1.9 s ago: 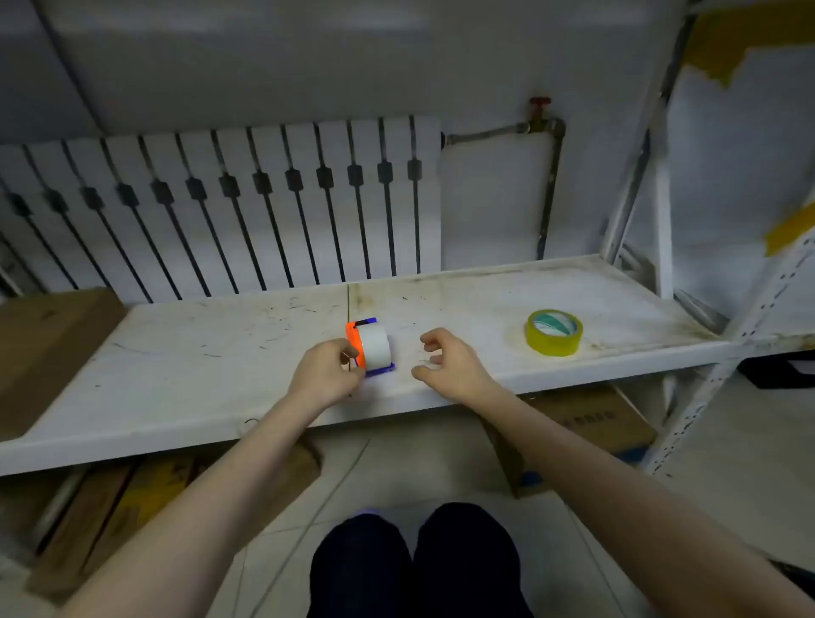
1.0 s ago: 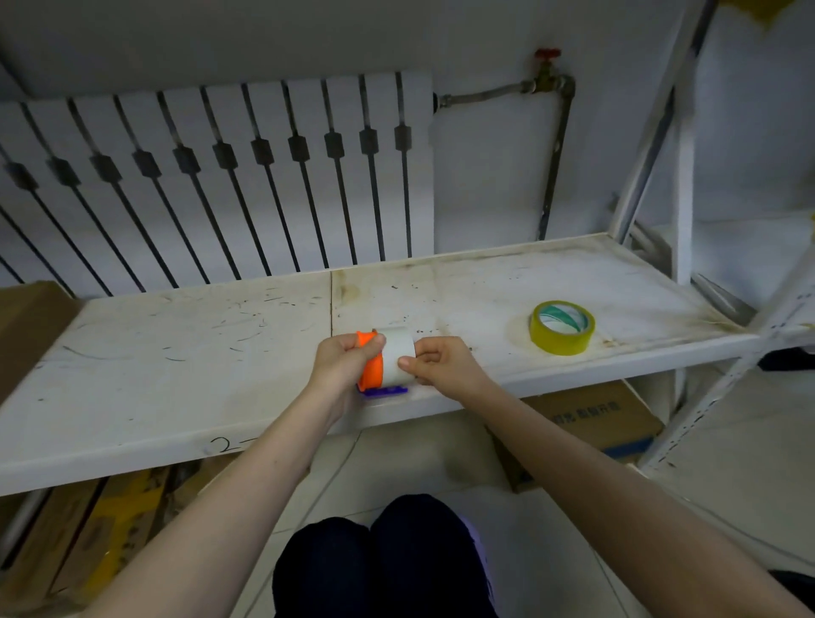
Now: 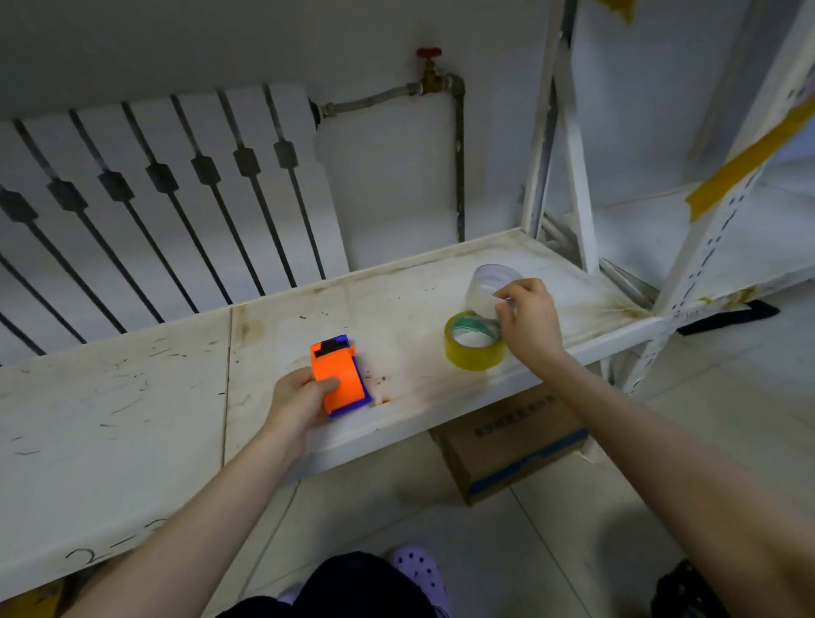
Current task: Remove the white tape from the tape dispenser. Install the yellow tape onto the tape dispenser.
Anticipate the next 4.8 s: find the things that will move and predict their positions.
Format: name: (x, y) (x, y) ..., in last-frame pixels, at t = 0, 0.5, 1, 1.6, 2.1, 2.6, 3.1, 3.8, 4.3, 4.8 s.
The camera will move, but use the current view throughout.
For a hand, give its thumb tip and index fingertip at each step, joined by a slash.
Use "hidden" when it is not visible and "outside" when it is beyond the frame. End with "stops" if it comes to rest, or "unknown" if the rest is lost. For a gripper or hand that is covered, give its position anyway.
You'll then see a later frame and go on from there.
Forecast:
orange and blue tape dispenser: (339, 375) (341, 375) (340, 356) (287, 385) (272, 388) (236, 378) (242, 386) (264, 404) (257, 425) (274, 425)
white tape roll: (494, 292) (531, 306) (521, 315) stops
yellow tape roll: (475, 340) (475, 340) (475, 340) (467, 338) (341, 340) (294, 363) (300, 369) (301, 392) (277, 415) (269, 433)
left hand: (337, 382)/(341, 374) (339, 372)/(338, 368) (333, 358)/(337, 341) (286, 375)/(282, 361) (271, 383)/(273, 366) (243, 380)/(236, 359) (257, 393)/(254, 368) (270, 403)/(277, 387) (266, 419)/(273, 404) (267, 447)/(275, 428)
right hand: (505, 302)/(500, 297) (505, 329)/(503, 296) (353, 390)/(379, 337) (482, 359)/(472, 352) (356, 334)/(351, 341) (303, 355)/(297, 364) (309, 362)/(301, 371) (309, 383)/(302, 378) (277, 438)/(262, 402) (296, 419)/(290, 381)

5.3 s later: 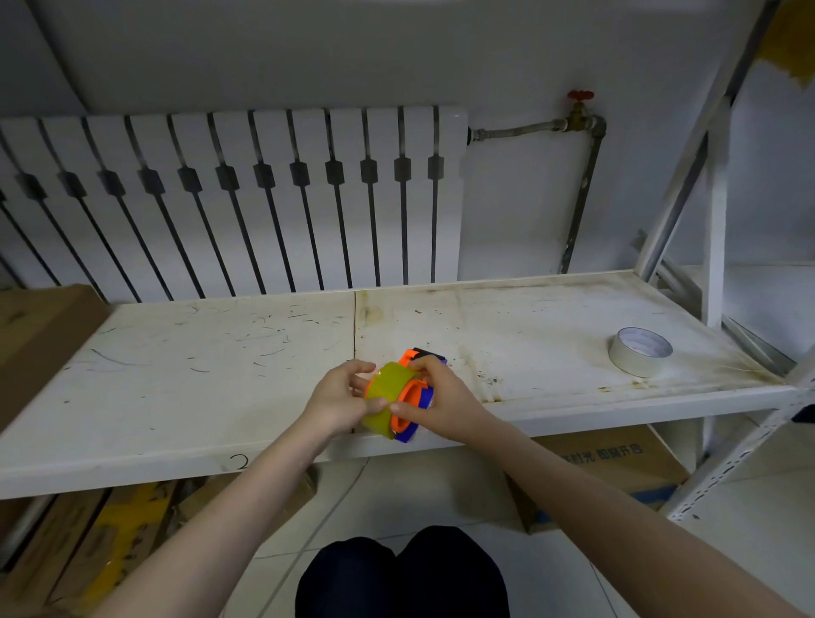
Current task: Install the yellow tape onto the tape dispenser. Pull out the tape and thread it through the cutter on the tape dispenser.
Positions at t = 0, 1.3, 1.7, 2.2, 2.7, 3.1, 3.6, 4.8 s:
orange and blue tape dispenser: (411, 398) (410, 399) (403, 407) (402, 409) (405, 398) (393, 407) (392, 407) (403, 411)
yellow tape roll: (388, 398) (392, 393) (385, 397) (384, 399) (387, 380) (381, 385) (382, 381) (382, 391)
left hand: (387, 402)/(379, 369) (371, 369)/(376, 367) (364, 374)/(370, 371) (385, 390)/(359, 322) (402, 403)/(375, 373) (400, 375)/(380, 357) (402, 375)/(376, 335) (409, 394)/(388, 343)
right hand: (388, 406)/(406, 365) (382, 399)/(398, 355) (378, 374)/(394, 357) (383, 361)/(386, 368) (405, 359)/(419, 366) (390, 358)/(390, 364) (396, 346)/(393, 352) (426, 326)/(420, 330)

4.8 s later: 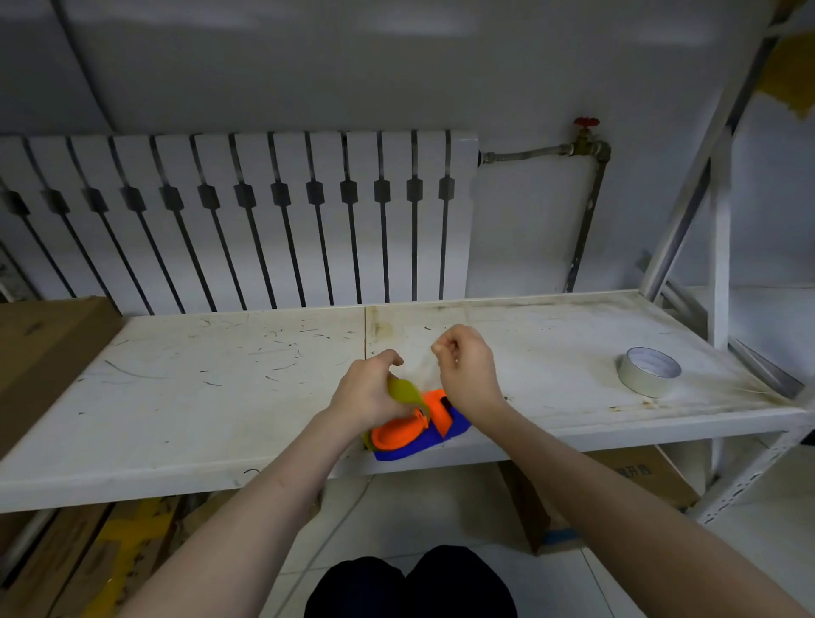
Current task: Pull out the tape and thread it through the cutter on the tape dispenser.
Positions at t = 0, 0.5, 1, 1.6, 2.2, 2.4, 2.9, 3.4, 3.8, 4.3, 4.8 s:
orange and blue tape dispenser: (418, 428) (421, 427) (413, 428) (412, 426) (390, 429) (385, 425) (405, 423) (409, 424) (409, 425) (407, 423) (401, 417)
yellow tape roll: (397, 408) (402, 407) (394, 410) (393, 407) (369, 414) (359, 413) (348, 403) (350, 406) stops
left hand: (424, 412)/(403, 360) (425, 415)/(402, 353) (413, 414)/(395, 353) (414, 413)/(402, 352) (389, 414)/(380, 377) (370, 416)/(370, 372) (407, 404)/(417, 394) (420, 434)/(412, 415) (413, 429)/(409, 413) (397, 427)/(404, 411) (389, 442)/(404, 416)
right hand: (442, 344)/(435, 347) (441, 324)/(439, 330) (482, 371)/(481, 376) (434, 334)/(432, 340) (479, 350)/(478, 356) (476, 381)/(478, 386) (466, 387)/(478, 398) (466, 410)/(477, 413) (463, 413)/(473, 415) (462, 395)/(470, 394) (457, 390)/(459, 383)

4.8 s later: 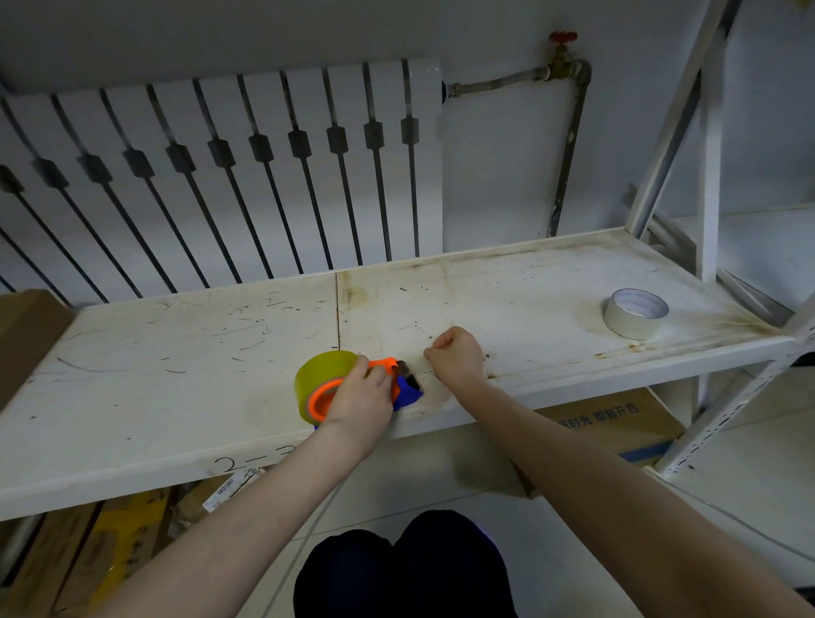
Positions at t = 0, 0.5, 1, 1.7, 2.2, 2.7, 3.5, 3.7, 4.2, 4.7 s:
orange and blue tape dispenser: (376, 387) (377, 393) (396, 386) (407, 350) (402, 343) (421, 344) (417, 352) (416, 352) (414, 353) (408, 366)
yellow tape roll: (323, 384) (321, 378) (320, 375) hidden hidden hidden (400, 367) (399, 368) (394, 365) (392, 409)
left hand: (365, 415)/(379, 386) (426, 397)/(395, 363) (419, 393)/(398, 356) (433, 362)/(394, 346) (406, 345)/(395, 346) (443, 361)/(400, 345) (444, 373)/(403, 340) (443, 373)/(402, 341) (439, 376)/(400, 338) (432, 343)/(384, 325)
right hand: (434, 353)/(435, 346) (433, 360)/(447, 354) (444, 344)/(450, 343) (426, 314)/(420, 317) (415, 331)/(411, 339) (444, 296)/(443, 300) (443, 321)/(443, 325) (439, 325)/(436, 332) (410, 332)/(419, 357) (431, 314)/(404, 314)

